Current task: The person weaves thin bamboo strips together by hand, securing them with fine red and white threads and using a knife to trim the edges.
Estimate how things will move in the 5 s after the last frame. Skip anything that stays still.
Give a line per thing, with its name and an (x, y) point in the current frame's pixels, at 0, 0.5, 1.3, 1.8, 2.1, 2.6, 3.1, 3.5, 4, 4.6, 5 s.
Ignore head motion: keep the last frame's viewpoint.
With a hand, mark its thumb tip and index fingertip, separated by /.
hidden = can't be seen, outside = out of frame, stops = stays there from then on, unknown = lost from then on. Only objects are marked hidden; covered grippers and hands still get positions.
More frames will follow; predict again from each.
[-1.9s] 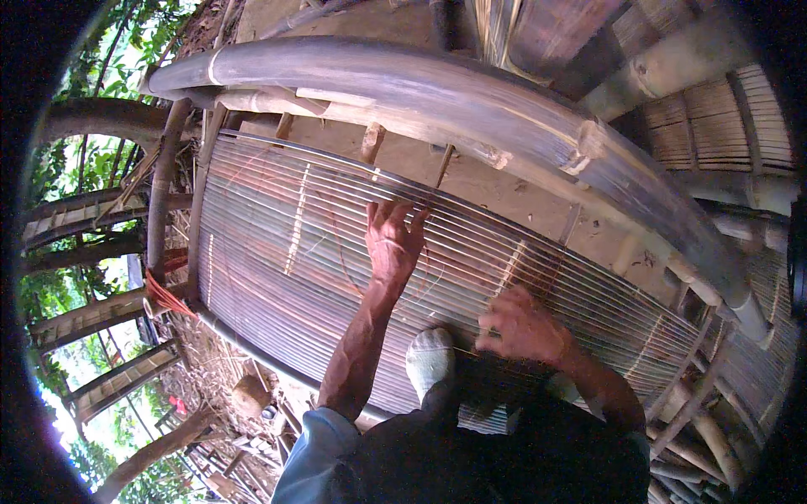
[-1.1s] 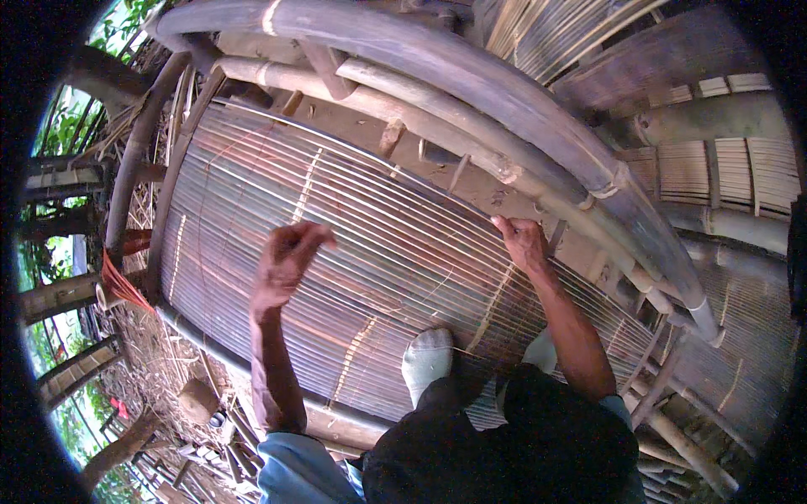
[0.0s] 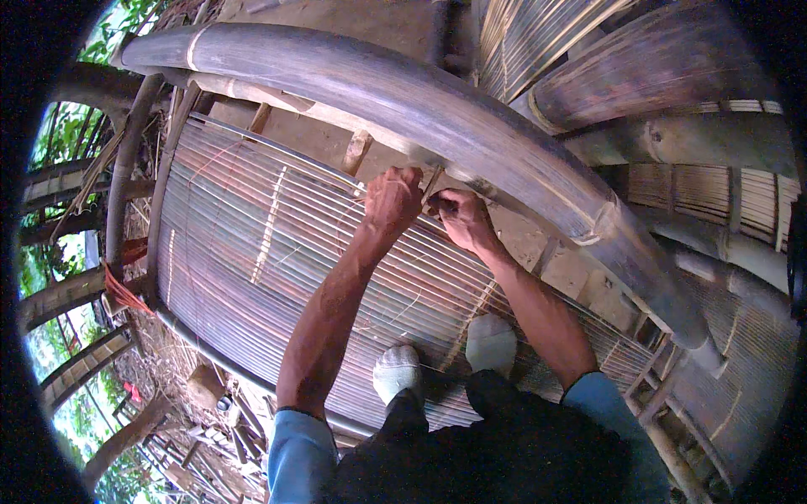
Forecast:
fine red thread: (410, 283) (413, 271) (344, 268) (340, 269) (333, 280) (320, 269) hidden hidden hidden hidden hidden
fine red thread: (208, 161) (208, 161) (208, 161) (208, 161) (208, 161) (208, 161) (208, 161) (208, 161) (200, 183) (229, 176) (216, 195)
left hand: (417, 188)/(412, 179) (429, 227)/(420, 184) (261, 320)/(273, 344) (177, 313)/(199, 354) (201, 334)/(216, 357) (210, 281)/(227, 298) (245, 130)/(235, 119) (248, 135)/(239, 127) (243, 135)/(235, 122) (251, 157)/(244, 144) (187, 211)/(197, 223)
right hand: (435, 206)/(432, 203) (436, 229)/(433, 224) (431, 208)/(431, 199) (423, 230)/(431, 213) (373, 266)/(389, 250) (346, 277)/(361, 278) (390, 297)/(398, 271) (363, 244)/(374, 219) (291, 144)/(311, 158) (289, 147)/(308, 155) (298, 149)/(312, 151)

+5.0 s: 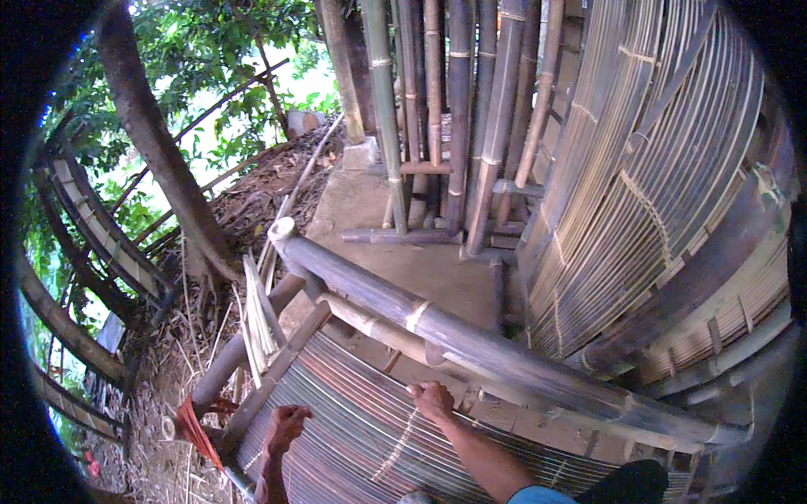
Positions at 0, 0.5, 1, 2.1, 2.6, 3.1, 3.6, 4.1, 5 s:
fine red thread: (328, 403) (340, 373) (346, 373) (312, 435) (333, 425) (367, 395) (366, 409) (362, 413) (356, 420)
left hand: (306, 409)/(310, 420) (321, 364)/(326, 353) (397, 365)/(383, 357) (221, 474)/(225, 483) (261, 464)/(254, 460) (350, 395)/(344, 394) (336, 374)/(343, 376) (251, 372)/(271, 385) (219, 382)/(228, 377)
right hand: (410, 387)/(416, 388) (411, 375)/(412, 374) (401, 373)/(400, 377) (402, 379)/(402, 379) (409, 382)/(423, 393) (400, 382)/(412, 391) (399, 380)/(410, 393) (413, 375)/(421, 383) (485, 441)/(487, 430)

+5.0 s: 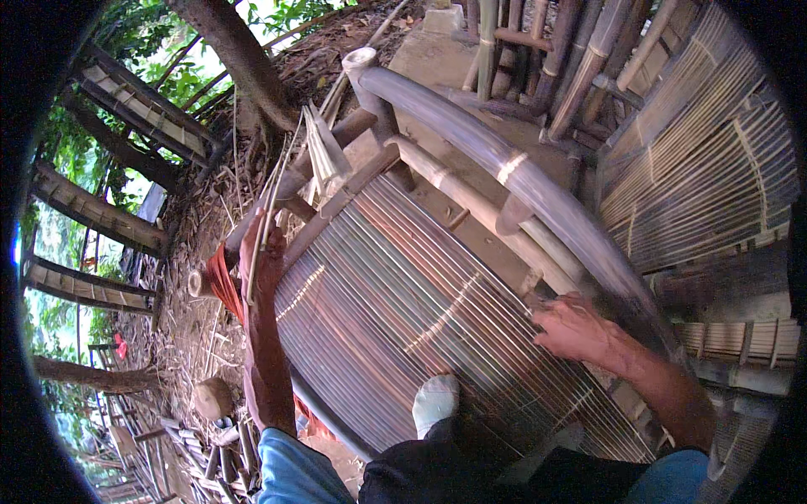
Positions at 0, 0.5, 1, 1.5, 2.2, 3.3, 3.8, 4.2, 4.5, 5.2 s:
thin bamboo strip: (270, 212) (279, 272) (484, 388) (547, 425) (550, 419) (501, 330) (533, 318) (531, 317) stops
fine red thread: (410, 277) hidden hidden hidden hidden hidden hidden hidden hidden (431, 249)
left hand: (263, 220)/(274, 214) (316, 328)/(326, 322) (493, 379)/(492, 378) (471, 362)/(470, 360) (528, 384)/(529, 378) (413, 249)/(407, 241) (443, 232)/(446, 201) (440, 232)/(445, 214) (435, 231)/(433, 208) (425, 237)/(421, 238)
right hand: (539, 337)/(544, 326) (563, 412)/(563, 396) (549, 417)/(557, 401) (629, 457)/(638, 450) (627, 457)/(642, 452) (576, 400)/(585, 391) (601, 404)/(606, 402) (600, 400)/(603, 398) (593, 388)/(597, 388) (583, 366)/(585, 368)

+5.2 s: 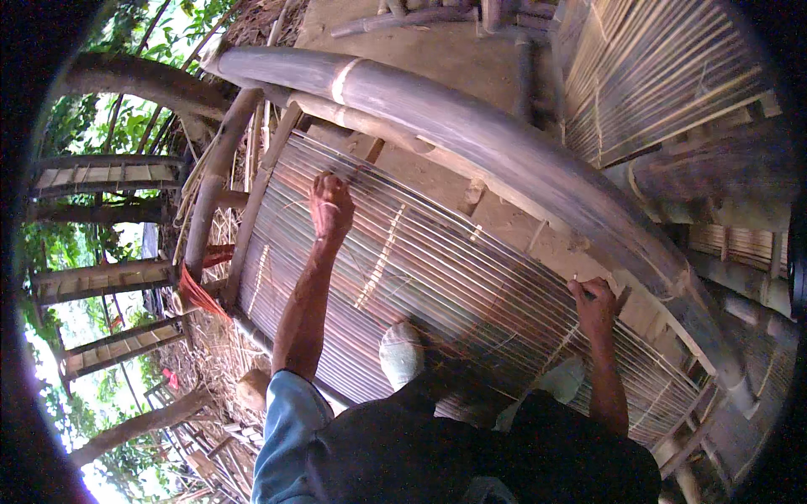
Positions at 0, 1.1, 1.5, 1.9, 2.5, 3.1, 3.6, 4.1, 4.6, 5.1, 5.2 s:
thin bamboo strip: (494, 236) (526, 256) stops
fine red thread: (347, 195) (280, 189) (308, 172) (323, 177) (297, 236) (299, 234) (322, 220) (336, 196) (297, 233) (316, 203) (320, 197)
left hand: (346, 182)/(342, 185) (335, 139)/(338, 134) (381, 145)/(376, 139) (340, 142)/(350, 120) (241, 287)/(244, 299) (258, 289)/(251, 283) (345, 159)/(333, 143) (346, 182)/(342, 177) (270, 166)/(281, 177) (298, 208)/(280, 206) (334, 225)/(313, 220)
right hand: (573, 284)/(578, 286) (405, 164)/(410, 155) (398, 166)/(403, 168) (384, 160)/(382, 164) (407, 170)/(412, 168) (419, 181)/(434, 188) (406, 184)/(420, 194) (405, 184)/(421, 199) (400, 181)/(415, 194) (483, 260)/(482, 240) (542, 316)/(543, 302)

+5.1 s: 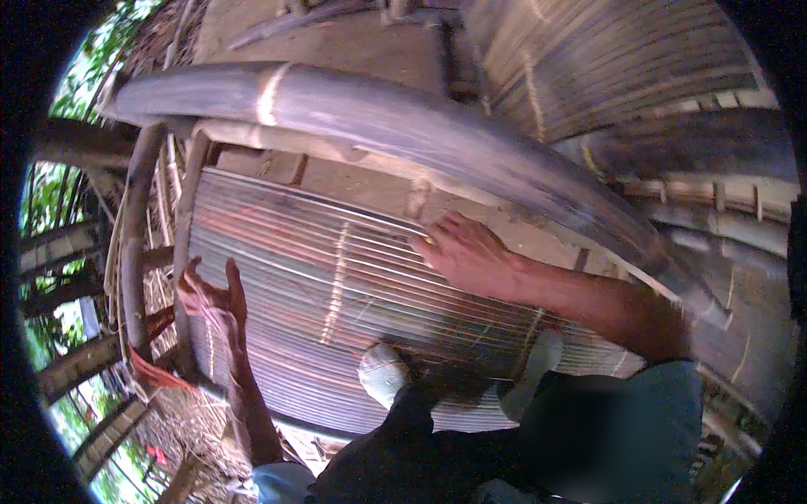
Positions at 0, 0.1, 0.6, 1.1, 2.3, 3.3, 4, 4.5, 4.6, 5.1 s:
fine red thread: hidden (465, 301) (464, 295) (462, 302) (482, 283) (448, 304) (429, 300) (611, 302) stops
fine red thread: (248, 255) (247, 247) (244, 204) stops
left hand: (222, 262)/(202, 265) (267, 270)/(243, 272) (456, 261)/(450, 250) (397, 282)/(385, 267) (478, 249)/(482, 215) (307, 341)/(329, 371) (299, 353)/(312, 371) (426, 251)/(427, 239) (463, 252)/(465, 241) (473, 227)/(465, 219)
right hand: (435, 262)/(429, 242) (510, 299)/(506, 285) (525, 254)/(527, 255) (505, 254)/(506, 256) (488, 249)/(485, 243) (462, 276)/(468, 253) (479, 294)/(483, 282) (580, 279)/(581, 284) (575, 282)/(576, 283) (573, 280)/(573, 277)

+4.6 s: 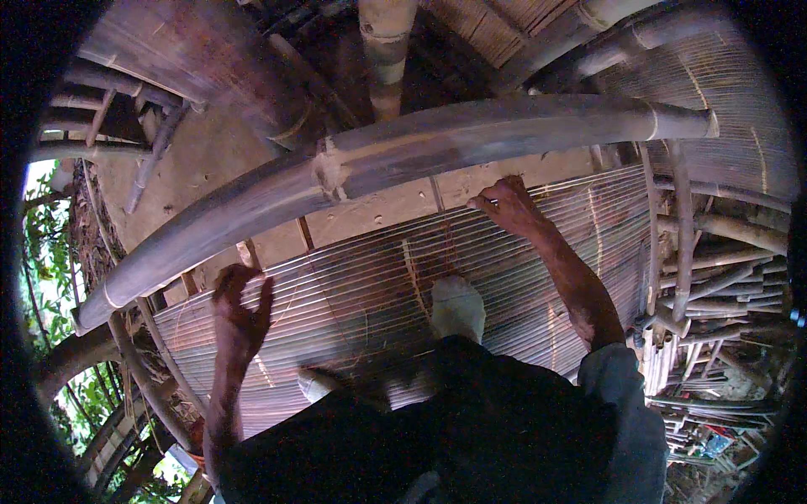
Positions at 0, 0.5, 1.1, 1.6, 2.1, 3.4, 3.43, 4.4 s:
fine red thread: (290, 300) (290, 300) (277, 268) (278, 275) (295, 286) hidden hidden (287, 293)
fine red thread: (448, 242) (448, 242) (448, 242) (448, 242) (460, 242) (430, 216) (431, 211) (449, 215)
left hand: (268, 283)/(260, 275) (313, 235)/(303, 234) (295, 258)/(299, 260) (299, 255)/(297, 262) (301, 253)/(300, 257) (397, 227)/(398, 228) (390, 221)/(390, 222) (412, 215)/(417, 209)
right hand: (473, 206)/(482, 204) (477, 204)/(480, 199) (478, 202)/(485, 201) (454, 238)/(466, 222) (471, 254)/(483, 255) (461, 217)/(462, 215) (464, 208)/(465, 205) (464, 199)/(463, 182)

